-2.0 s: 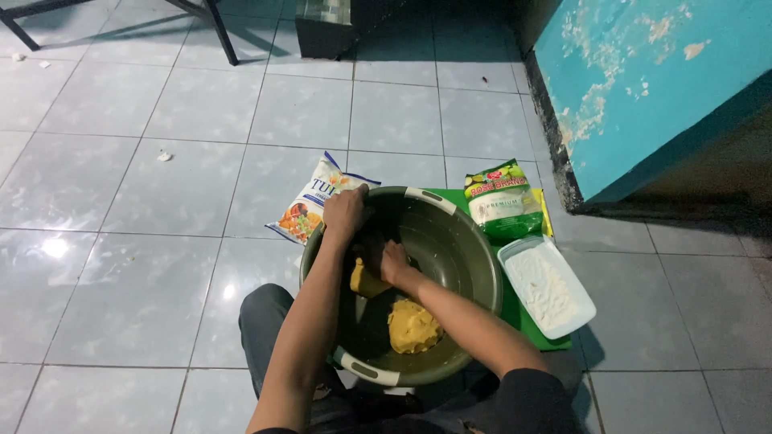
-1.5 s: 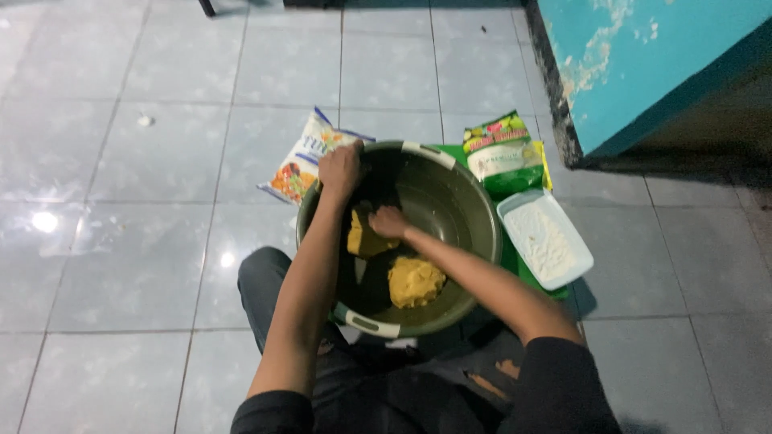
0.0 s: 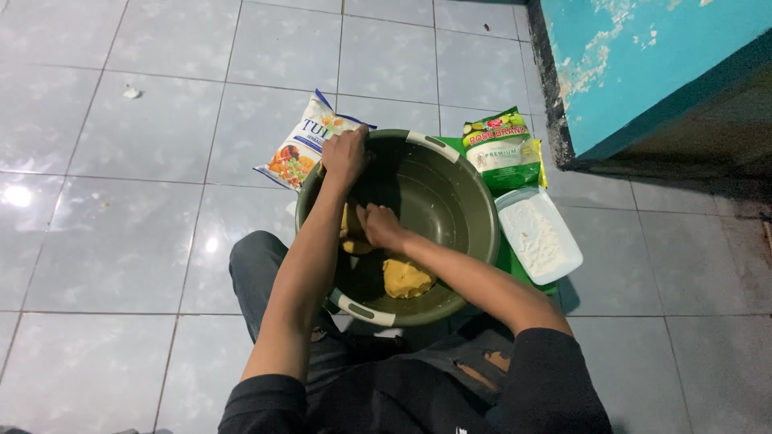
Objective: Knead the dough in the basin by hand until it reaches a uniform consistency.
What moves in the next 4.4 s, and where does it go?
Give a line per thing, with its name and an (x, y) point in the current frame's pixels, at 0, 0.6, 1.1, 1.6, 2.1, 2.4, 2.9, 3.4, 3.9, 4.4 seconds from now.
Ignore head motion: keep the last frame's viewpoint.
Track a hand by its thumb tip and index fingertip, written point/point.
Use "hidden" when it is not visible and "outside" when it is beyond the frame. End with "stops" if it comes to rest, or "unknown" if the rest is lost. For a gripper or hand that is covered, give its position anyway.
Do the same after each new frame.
smooth yellow dough piece: (359, 231) (381, 209) (366, 222) (376, 215) (369, 222) (371, 217) (370, 217) (385, 199) (382, 228) (379, 212)
left hand: (361, 144)/(367, 139) (364, 153)/(369, 140) (362, 154)/(368, 142) (364, 146)/(373, 134) (373, 148)/(379, 133) (378, 147)/(382, 133) (376, 147)/(382, 131) (376, 147)/(381, 136) (375, 150)/(380, 136) (369, 143)/(375, 130)
right hand: (360, 223)/(364, 211) (373, 214)/(382, 167) (363, 221)/(372, 215) (380, 206)/(389, 188) (353, 229)/(356, 207) (379, 220)/(381, 207) (379, 213)/(385, 217) (394, 214)/(396, 191) (389, 250)/(396, 238) (385, 206)/(389, 192)

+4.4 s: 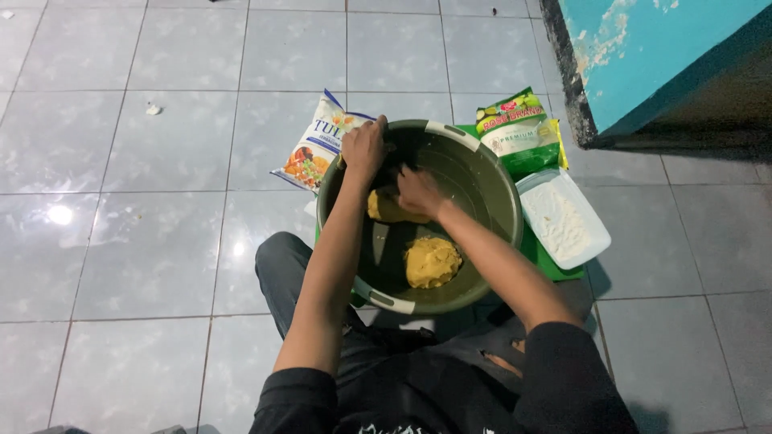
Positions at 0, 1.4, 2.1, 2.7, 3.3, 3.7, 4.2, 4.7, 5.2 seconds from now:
smooth yellow dough piece: (393, 206) (416, 154) (404, 212) (417, 197) (400, 211) (398, 209) (392, 169) (410, 200) (403, 183)
right hand: (399, 200)/(402, 186) (416, 152)/(426, 136) (385, 201)/(396, 185) (392, 173)/(405, 189) (392, 201)/(402, 185) (394, 221)/(409, 208) (380, 179)/(400, 157) (404, 224)/(406, 194) (387, 162)/(389, 160)

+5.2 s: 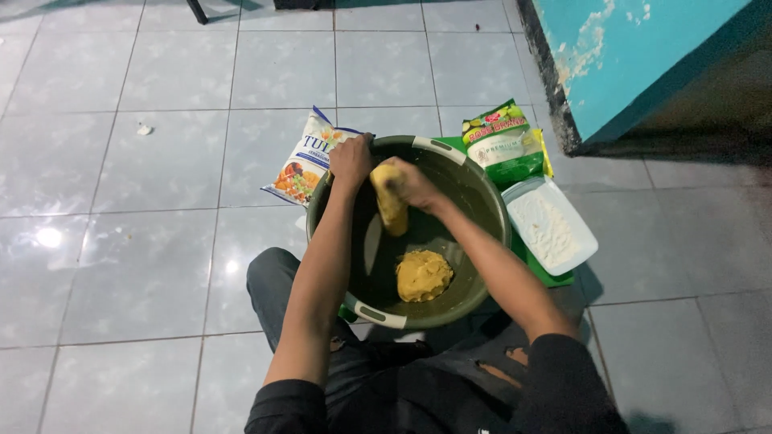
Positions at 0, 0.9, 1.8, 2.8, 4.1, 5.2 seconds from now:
smooth yellow dough piece: (391, 197) (401, 220) (395, 228) (382, 245) (371, 237) (370, 240)
left hand: (373, 156)/(372, 144) (374, 153)/(374, 142) (370, 145)/(376, 137) (377, 145)/(381, 140) (369, 140)/(373, 140) (376, 149)/(377, 138)
right hand: (374, 177)/(376, 174) (395, 195)/(398, 190) (394, 206)/(398, 203) (391, 235)/(384, 227) (370, 236)/(374, 228) (382, 249)/(383, 234)

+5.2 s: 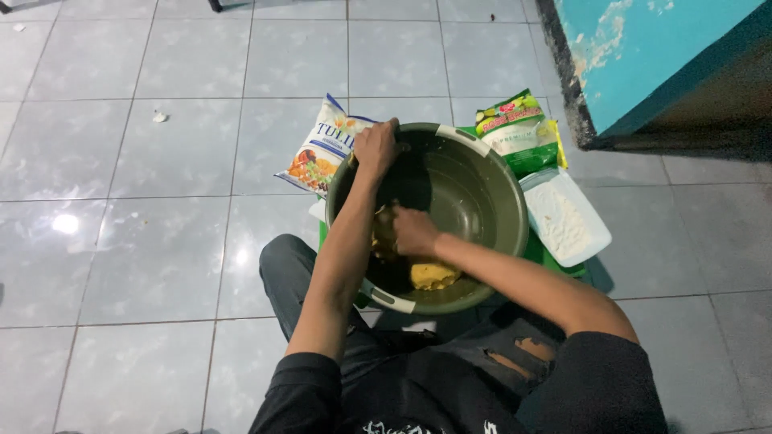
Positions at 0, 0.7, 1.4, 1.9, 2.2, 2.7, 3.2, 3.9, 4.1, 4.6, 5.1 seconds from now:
smooth yellow dough piece: (386, 234) (411, 205) (407, 199) (404, 205) (397, 210) (397, 210) (399, 211) (389, 222) (386, 212) (411, 203) (393, 207)
left hand: (397, 141)/(398, 131) (394, 140)/(396, 131) (386, 135)/(394, 127) (399, 131)/(400, 128) (403, 137)/(401, 130) (391, 135)/(396, 124) (392, 136)/(396, 129) (391, 134)/(395, 127) (390, 134)/(388, 124) (385, 135)/(391, 127) (385, 130)/(392, 126)
right hand: (399, 244)/(399, 229) (408, 180)/(413, 178) (395, 177)/(405, 158) (401, 189)/(411, 176) (397, 215)/(405, 207) (408, 201)/(411, 202) (402, 208)/(408, 207) (394, 225)/(395, 212) (401, 213)/(401, 198) (397, 190)/(408, 168) (398, 212)/(402, 203)

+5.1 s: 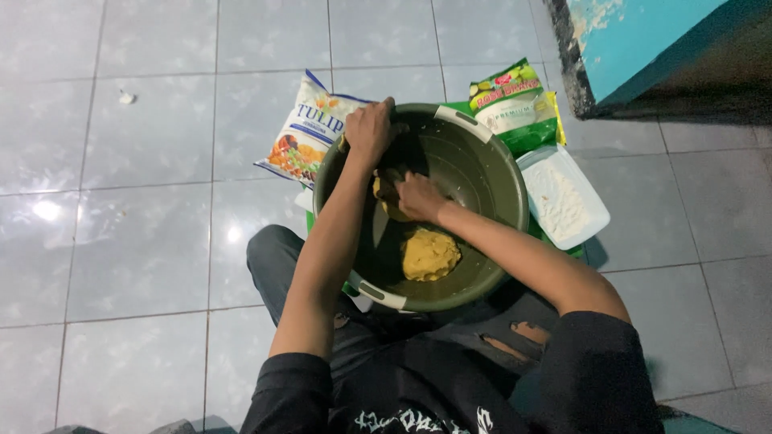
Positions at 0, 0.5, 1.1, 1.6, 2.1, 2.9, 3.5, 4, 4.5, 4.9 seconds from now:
smooth yellow dough piece: (393, 197) (389, 196) (388, 202) (382, 211) (388, 198) (384, 215) (405, 179) (392, 191) (401, 192) (388, 201)
left hand: (383, 117)/(391, 111) (386, 122)/(387, 114) (390, 121)/(390, 111) (387, 119)/(391, 109) (397, 126)/(395, 110) (392, 117)/(395, 107) (386, 114)/(395, 102) (392, 123)/(396, 109) (390, 118)/(395, 106) (400, 124)/(399, 109)
right hand: (399, 203)/(403, 191) (404, 203)/(411, 197) (387, 195)/(395, 199) (400, 223)/(409, 217) (407, 194)/(415, 201) (402, 224)/(397, 206) (406, 186)/(409, 153) (413, 192)/(417, 183) (409, 191)/(417, 184) (407, 206)/(413, 204)

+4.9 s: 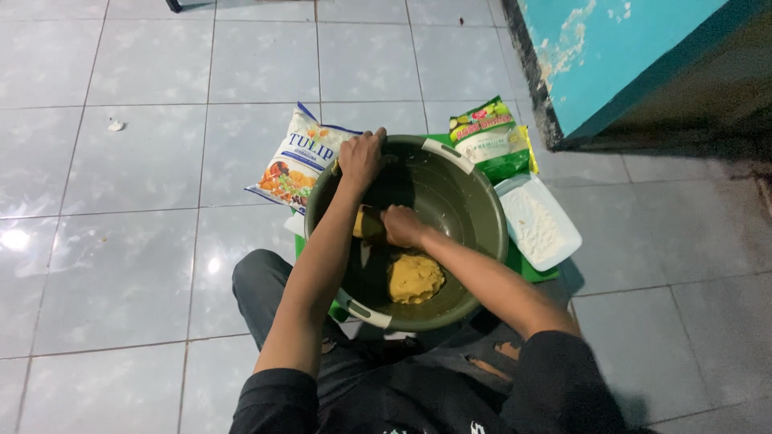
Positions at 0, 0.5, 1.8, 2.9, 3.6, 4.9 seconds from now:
smooth yellow dough piece: (370, 224) (388, 229) (379, 228) (388, 229) (393, 229) (371, 227)
right hand: (388, 229)/(394, 227) (390, 232)/(400, 226) (363, 208)/(380, 213) (400, 200)/(426, 201) (424, 194)/(431, 212) (386, 209)/(396, 206)

